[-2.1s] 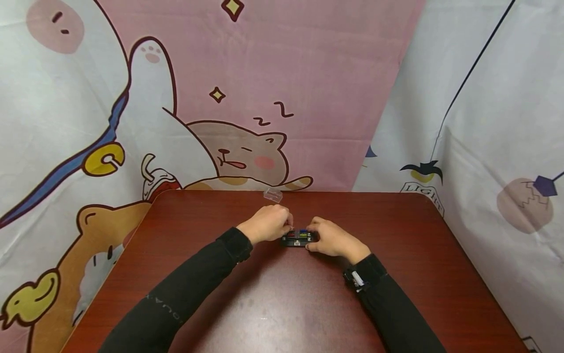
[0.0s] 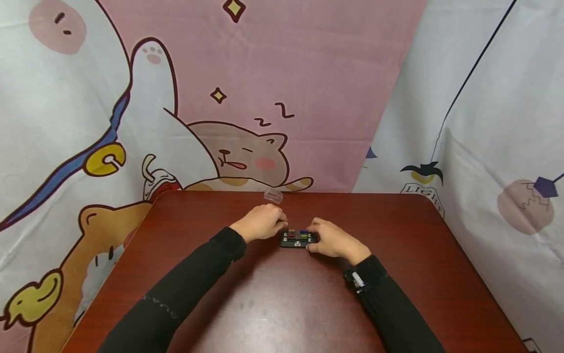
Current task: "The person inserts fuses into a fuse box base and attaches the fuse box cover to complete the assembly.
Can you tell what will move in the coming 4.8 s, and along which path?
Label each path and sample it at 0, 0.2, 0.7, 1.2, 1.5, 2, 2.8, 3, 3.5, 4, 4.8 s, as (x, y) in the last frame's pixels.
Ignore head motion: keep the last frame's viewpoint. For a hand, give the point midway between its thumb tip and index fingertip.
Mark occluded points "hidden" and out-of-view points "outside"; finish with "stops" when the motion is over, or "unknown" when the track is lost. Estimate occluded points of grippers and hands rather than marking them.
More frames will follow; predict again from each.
clear plastic fuse box cover: (273, 196) (273, 196) (273, 196) (274, 196) (275, 197) (274, 198) (279, 202) (282, 204) (292, 210) (296, 217) (298, 222)
left hand: (285, 228) (277, 221) (261, 199) (267, 195) (267, 196) (265, 198) (272, 203) (275, 205) (283, 212) (287, 217) (292, 221)
right hand: (305, 243) (305, 242) (305, 242) (305, 242) (305, 242) (305, 242) (305, 243) (305, 243) (305, 242) (305, 232) (302, 223)

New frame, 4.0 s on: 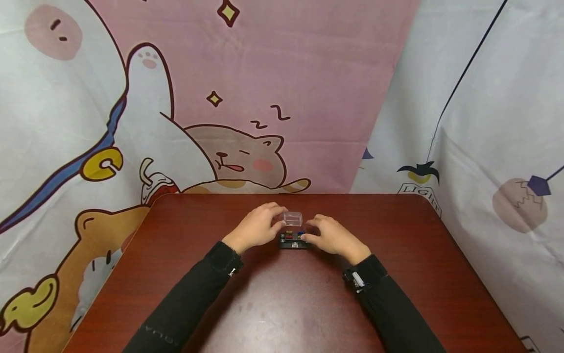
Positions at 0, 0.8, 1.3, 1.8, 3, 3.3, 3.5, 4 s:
clear plastic fuse box cover: (293, 219) (295, 223) (296, 228) (295, 231) stops
left hand: (285, 219) (289, 223) (289, 229) (288, 232) (288, 235) stops

